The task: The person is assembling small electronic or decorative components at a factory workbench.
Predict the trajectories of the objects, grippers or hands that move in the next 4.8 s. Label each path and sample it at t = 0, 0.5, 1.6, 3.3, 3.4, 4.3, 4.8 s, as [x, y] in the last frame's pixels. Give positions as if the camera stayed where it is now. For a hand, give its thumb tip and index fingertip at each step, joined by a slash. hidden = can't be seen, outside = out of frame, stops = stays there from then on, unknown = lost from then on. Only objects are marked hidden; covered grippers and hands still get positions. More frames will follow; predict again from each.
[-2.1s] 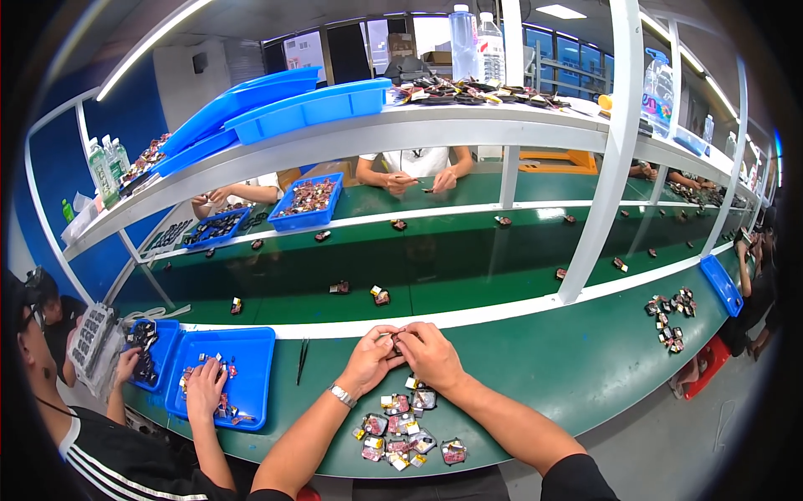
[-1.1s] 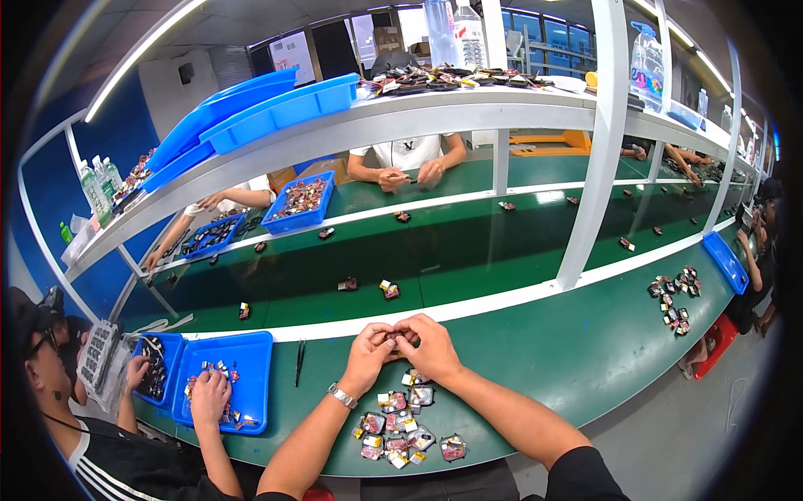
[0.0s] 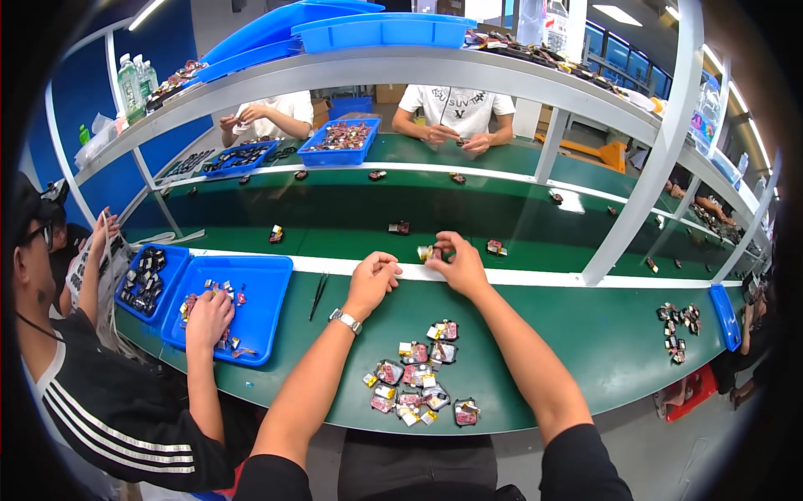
small black module with red circuit board and battery: [432, 254] [445, 291] [438, 285] [442, 289] stops
left hand: [394, 265]/[397, 264] [421, 285]/[432, 275] [423, 290]/[429, 278] [428, 299]/[434, 285] [428, 300]/[434, 285] [421, 291]/[428, 282] [422, 291]/[428, 283]
right hand: [431, 267]/[441, 238] [438, 297]/[439, 272] [438, 295]/[436, 282] [441, 303]/[439, 298] [441, 303]/[439, 299] [432, 303]/[431, 295] [431, 303]/[428, 295]

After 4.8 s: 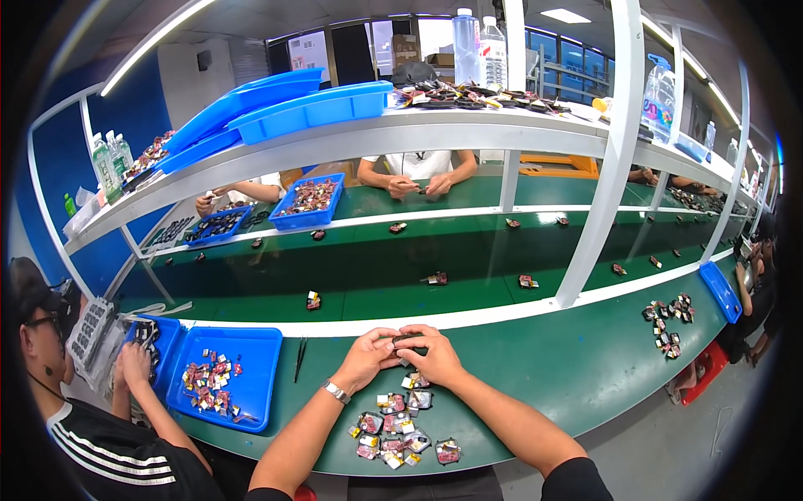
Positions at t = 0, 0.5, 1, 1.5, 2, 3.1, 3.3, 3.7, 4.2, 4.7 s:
small black module with red circuit board and battery: [406, 342] [405, 338] [402, 342] [398, 340] [402, 343] [404, 344] [412, 331] [440, 294] stops
small black module with red circuit board and battery: [437, 278] [437, 278] [437, 278] [437, 278] [437, 278] [437, 278] [437, 278] [478, 273] [489, 273] [389, 356]
right hand: [402, 353]/[398, 346] [400, 353]/[395, 343] [402, 345]/[403, 339] [401, 346]/[402, 338] [403, 345]/[402, 336] [407, 341]/[407, 333] [416, 323]/[419, 318] [474, 275]/[485, 271] [491, 273]/[505, 264] [409, 367]/[401, 340]

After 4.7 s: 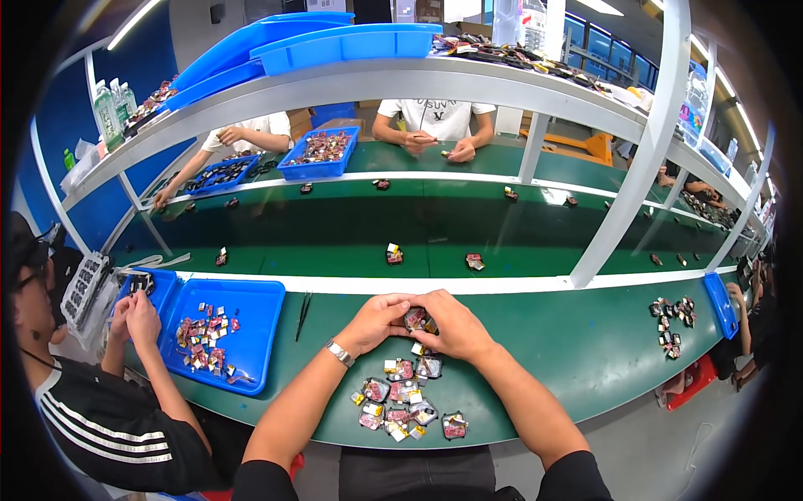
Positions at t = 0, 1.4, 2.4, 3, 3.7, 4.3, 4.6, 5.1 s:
small black module with red circuit board and battery: [418, 321] [429, 310] [441, 307] [443, 307] [448, 300] [443, 306] stops
right hand: [419, 333]/[414, 303] [423, 329]/[420, 321] [420, 323]/[417, 317] [416, 322]/[413, 314] [415, 321]/[410, 309] [423, 314]/[421, 307] [424, 314]/[423, 306] [422, 311]/[422, 300]

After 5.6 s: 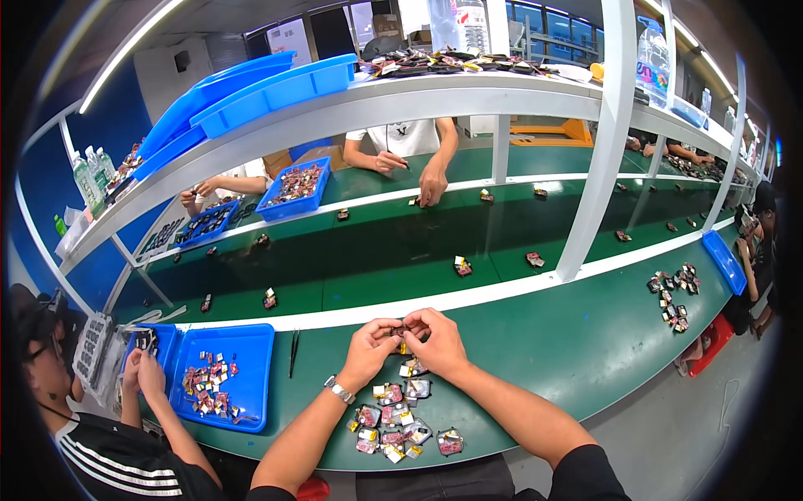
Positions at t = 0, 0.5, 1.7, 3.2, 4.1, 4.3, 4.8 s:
small black module with red circuit board and battery: [401, 334] [419, 282] [452, 274] stops
small black module with red circuit board and battery: [463, 266] [463, 266] [378, 336] [384, 333] [394, 335] stops
right hand: [407, 333]/[407, 322] [426, 276]/[433, 270] [399, 340]/[403, 322] [410, 336]/[403, 327] [408, 342]/[406, 336] [410, 341]/[407, 336] [403, 342]/[400, 336]

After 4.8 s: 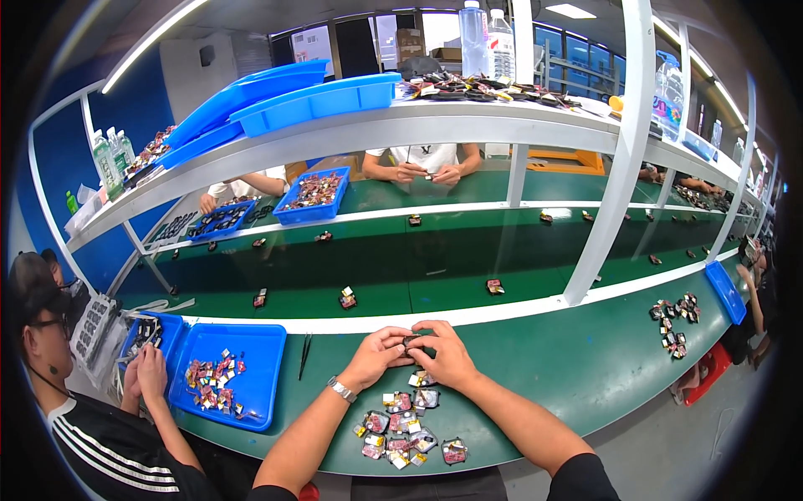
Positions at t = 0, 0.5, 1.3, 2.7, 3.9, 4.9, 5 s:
small black module with red circuit board and battery: [414, 343] [408, 344] [401, 340] [411, 345] [488, 283] stops
small black module with red circuit board and battery: [348, 298] [348, 298] [348, 298] [348, 298] [407, 293] [402, 343] [401, 343]
left hand: [403, 346]/[410, 335] [403, 343]/[410, 332] [404, 339]/[411, 328] [410, 346]/[414, 332] [383, 324]/[386, 319] [402, 342]/[407, 332] [401, 342]/[407, 332]
right hand: [414, 353]/[412, 347] [412, 352]/[408, 343] [412, 351]/[406, 340] [417, 343]/[418, 339] [416, 304]/[427, 283] [414, 349]/[413, 339] [414, 349]/[413, 339]

